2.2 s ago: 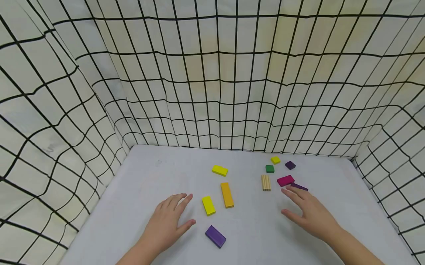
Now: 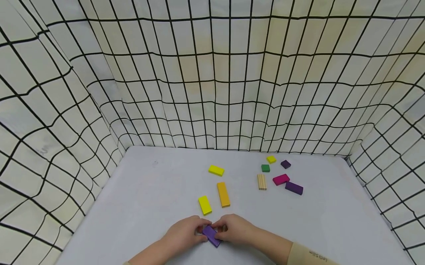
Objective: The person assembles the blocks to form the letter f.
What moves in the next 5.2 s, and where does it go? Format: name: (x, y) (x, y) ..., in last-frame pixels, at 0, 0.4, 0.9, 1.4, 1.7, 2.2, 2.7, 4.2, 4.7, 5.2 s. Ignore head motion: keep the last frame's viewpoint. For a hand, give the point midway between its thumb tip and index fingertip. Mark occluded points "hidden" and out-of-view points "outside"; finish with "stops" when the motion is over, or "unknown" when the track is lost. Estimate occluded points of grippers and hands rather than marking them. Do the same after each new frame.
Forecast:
bright purple rectangular block: (212, 236) (212, 234) (214, 230) (223, 223) (231, 221) (239, 222) (242, 222) (241, 231) stops
left hand: (202, 231) (202, 228) (204, 223) (213, 215) (221, 212) (228, 214) (230, 222) (232, 231) (232, 233) (232, 234)
right hand: (205, 232) (205, 230) (207, 225) (217, 218) (224, 214) (232, 215) (234, 216) (234, 227) stops

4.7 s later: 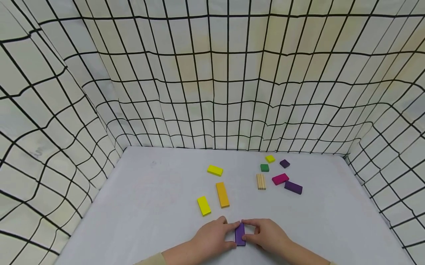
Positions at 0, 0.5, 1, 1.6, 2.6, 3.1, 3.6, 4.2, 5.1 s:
natural wood striped block: (261, 182) (261, 182) (261, 182) (261, 182) (261, 182) (261, 182) (261, 183) (261, 184) (249, 197)
right hand: (233, 229) (232, 230) (237, 221) (251, 199) (253, 178) (252, 179) (252, 180) (253, 180) (242, 191)

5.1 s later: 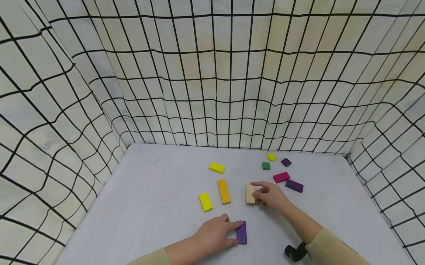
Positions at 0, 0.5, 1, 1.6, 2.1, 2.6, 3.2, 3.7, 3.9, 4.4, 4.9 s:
natural wood striped block: (250, 194) (241, 209) stops
right hand: (243, 189) (232, 203) (231, 205) (232, 207) (232, 208) (232, 208) (232, 208) (232, 208) (232, 208) (233, 206) (248, 194)

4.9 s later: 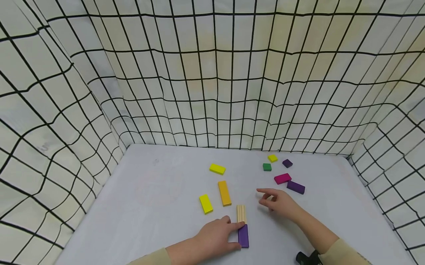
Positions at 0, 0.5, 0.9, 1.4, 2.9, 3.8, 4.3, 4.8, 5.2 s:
dark purple rectangular block: (296, 188) (296, 188) (296, 188) (295, 188) (291, 191) (253, 190) (243, 193) stops
right hand: (249, 195) (280, 182) (287, 181) (285, 185) (279, 185) (244, 183) (234, 187) (233, 189) (233, 191)

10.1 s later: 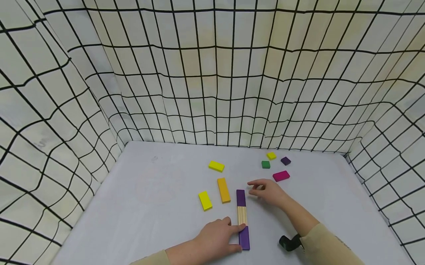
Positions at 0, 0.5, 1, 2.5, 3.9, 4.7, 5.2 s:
magenta rectangular block: (282, 176) (282, 176) (282, 176) (280, 180) (255, 195) stops
right hand: (240, 188) (260, 180) (275, 174) (271, 180) (246, 194) stops

